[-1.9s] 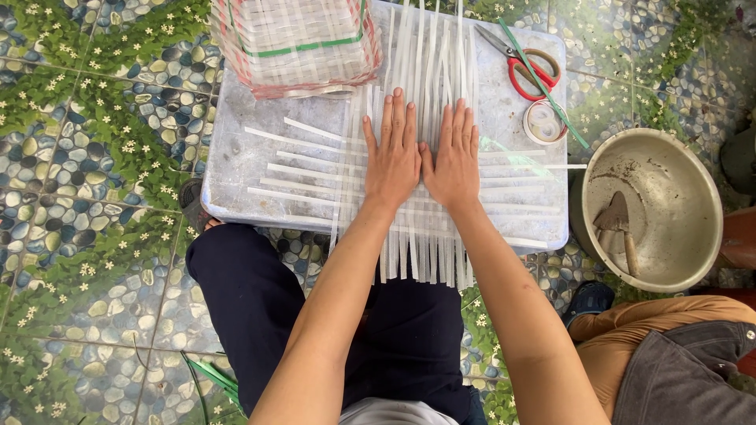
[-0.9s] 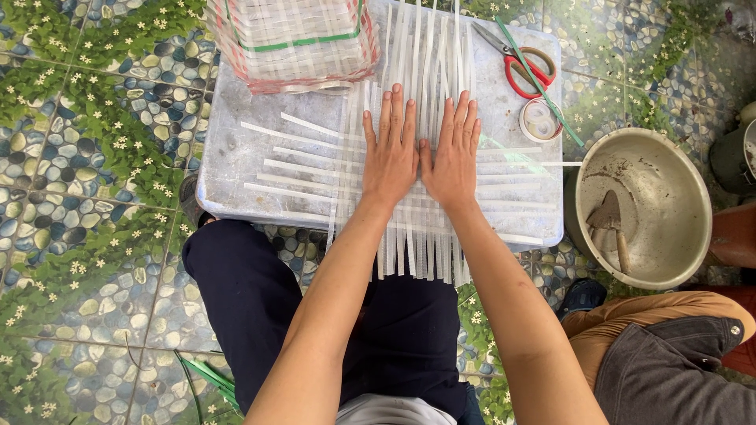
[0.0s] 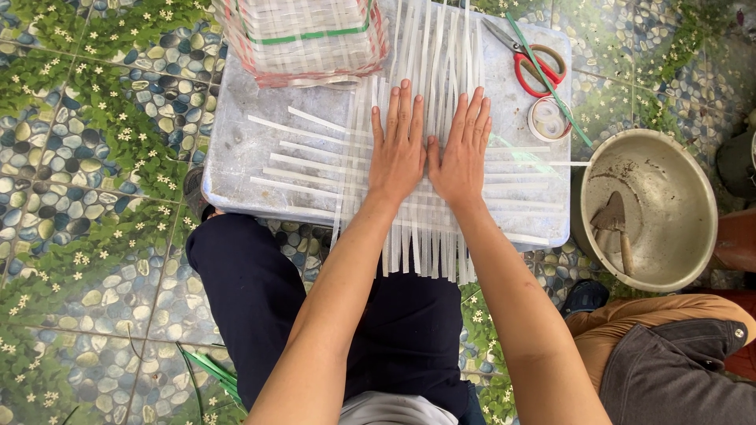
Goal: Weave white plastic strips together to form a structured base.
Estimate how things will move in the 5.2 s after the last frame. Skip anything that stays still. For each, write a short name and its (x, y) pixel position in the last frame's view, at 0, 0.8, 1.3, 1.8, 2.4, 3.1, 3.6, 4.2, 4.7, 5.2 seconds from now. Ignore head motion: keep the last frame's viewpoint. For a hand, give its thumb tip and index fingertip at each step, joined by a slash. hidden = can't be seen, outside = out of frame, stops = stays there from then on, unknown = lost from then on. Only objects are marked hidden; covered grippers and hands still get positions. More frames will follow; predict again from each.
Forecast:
left hand: (419, 138)/(421, 96) (420, 141)/(414, 114) (415, 146)/(409, 118) (410, 138)/(400, 111) (420, 147)/(411, 123) (415, 157)/(410, 131) (418, 157)/(411, 128) (411, 162)/(420, 132) (414, 161)/(415, 131) (409, 156)/(415, 132)
right hand: (433, 138)/(464, 97) (427, 141)/(441, 111) (419, 145)/(441, 115) (414, 141)/(432, 109) (424, 144)/(446, 115) (426, 149)/(447, 119) (426, 148)/(438, 121) (426, 150)/(428, 122) (425, 151)/(424, 125) (434, 152)/(426, 124)

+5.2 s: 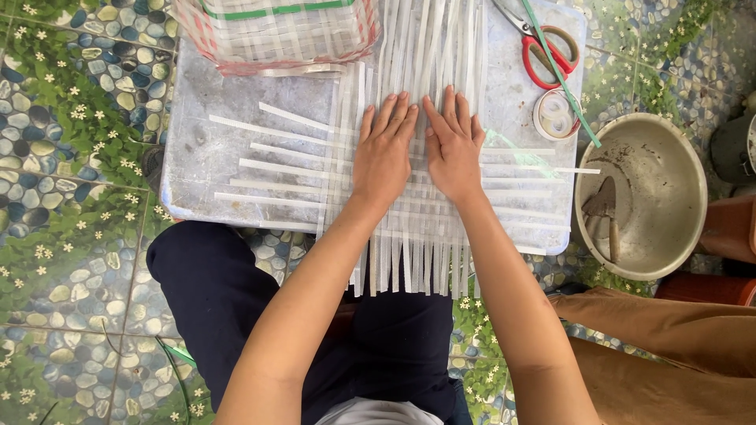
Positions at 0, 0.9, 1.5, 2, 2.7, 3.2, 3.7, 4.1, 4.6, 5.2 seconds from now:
left hand: (406, 136)/(414, 108) (410, 132)/(411, 130) (393, 135)/(411, 110) (400, 131)/(418, 107) (399, 141)/(422, 123) stops
right hand: (433, 131)/(426, 99) (423, 131)/(421, 121) (457, 123)/(454, 107) (454, 127)/(448, 107) (443, 126)/(434, 115) (439, 129)/(431, 115) (441, 128)/(435, 111) stops

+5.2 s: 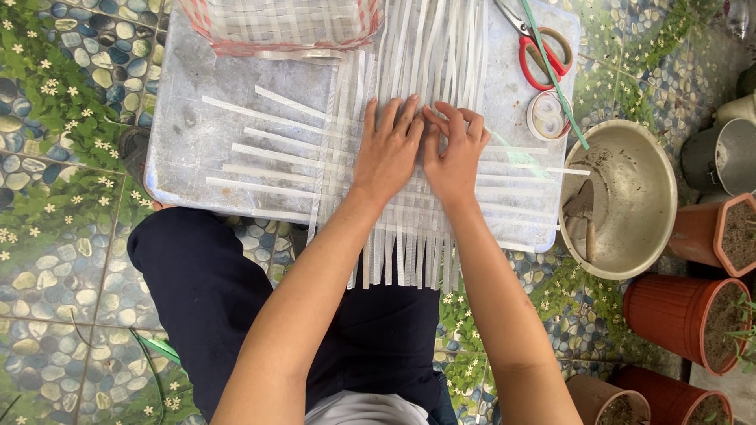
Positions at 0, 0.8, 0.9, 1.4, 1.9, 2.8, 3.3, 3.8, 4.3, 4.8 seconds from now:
woven lattice of white plastic strips: (399, 176) (399, 176) (399, 176) (399, 176) (399, 176) (399, 176) (399, 176) (407, 187) (404, 195) (401, 203)
left hand: (410, 135)/(420, 121) (417, 135)/(417, 109) (417, 137)/(417, 110) (416, 139)/(417, 110) (318, 166)/(322, 139) (322, 206)/(324, 174) (299, 275)/(297, 307) (327, 265)/(331, 262) (309, 267)/(323, 265) (313, 268)/(323, 281)
right hand: (436, 128)/(433, 107) (430, 129)/(440, 98) (429, 133)/(438, 102) (426, 219)/(438, 181) (534, 218)/(513, 202) (523, 226)/(506, 205) (494, 287)/(464, 280) (459, 278)/(453, 269) (475, 277)/(450, 276) (508, 278)/(493, 284)

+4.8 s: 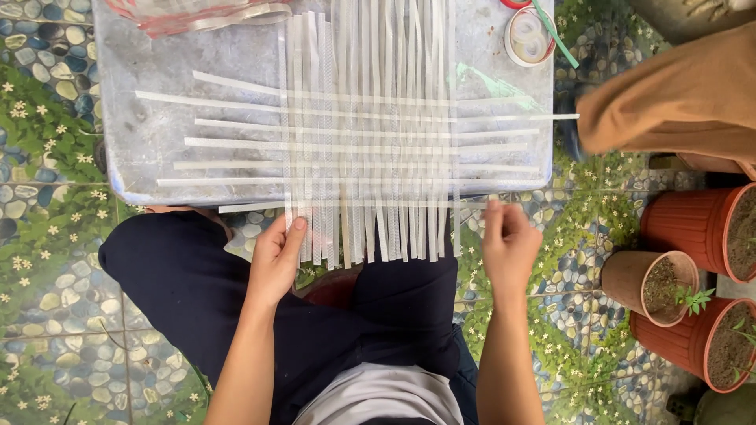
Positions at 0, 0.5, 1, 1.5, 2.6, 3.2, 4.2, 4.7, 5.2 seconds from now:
left hand: (293, 228)/(306, 239) (301, 219)/(310, 242) (296, 224)/(306, 245) (294, 221)/(305, 242) (290, 227)/(301, 243) (268, 219)/(265, 211) (316, 168)/(277, 126) (309, 175)/(273, 125) (309, 176)/(278, 134)
right hand: (486, 205)/(473, 214) (460, 172)/(453, 164) (428, 161)/(449, 149) (424, 169)/(447, 147) (420, 169)/(447, 147) (429, 161)/(449, 145) (435, 161)/(456, 142) (461, 159)/(463, 139) (465, 158)/(464, 139)

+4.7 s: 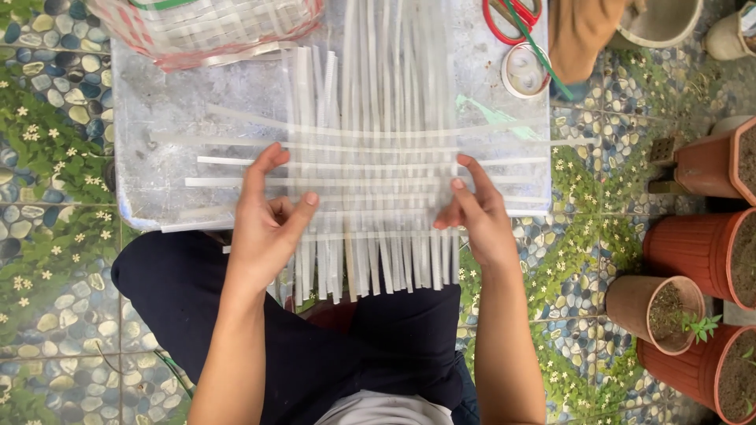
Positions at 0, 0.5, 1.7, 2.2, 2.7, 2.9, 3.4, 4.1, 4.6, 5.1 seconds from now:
left hand: (310, 196)/(276, 149) (310, 197)/(281, 156) (353, 209)/(323, 163) (371, 196)/(349, 147) (369, 193)/(349, 143) (367, 192)/(347, 140) (370, 188)/(351, 137) stops
right hand: (458, 181)/(460, 161) (462, 180)/(461, 161) (445, 156)/(456, 146) (393, 170)/(411, 128) (400, 122)/(418, 95) (387, 123)/(408, 89) (414, 109)/(428, 79) (448, 112)/(432, 108) (434, 114)/(414, 98) (426, 106)/(410, 88)

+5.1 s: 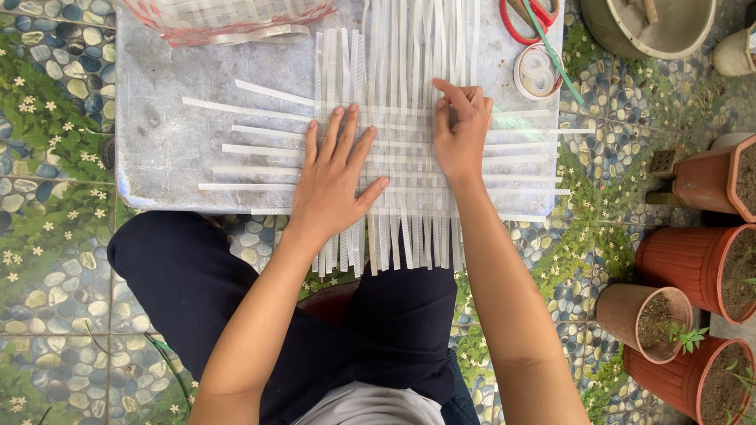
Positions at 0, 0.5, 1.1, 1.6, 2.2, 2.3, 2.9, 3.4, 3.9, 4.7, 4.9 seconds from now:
right hand: (447, 102)/(432, 83) (432, 87)/(431, 83) (431, 88)/(440, 91) (436, 87)/(443, 89) (438, 91)/(441, 97) (438, 94)/(439, 100) (440, 100)/(435, 97) (433, 114)/(437, 103) (444, 120)/(432, 110) (452, 107)/(434, 98) (452, 108)/(441, 84)

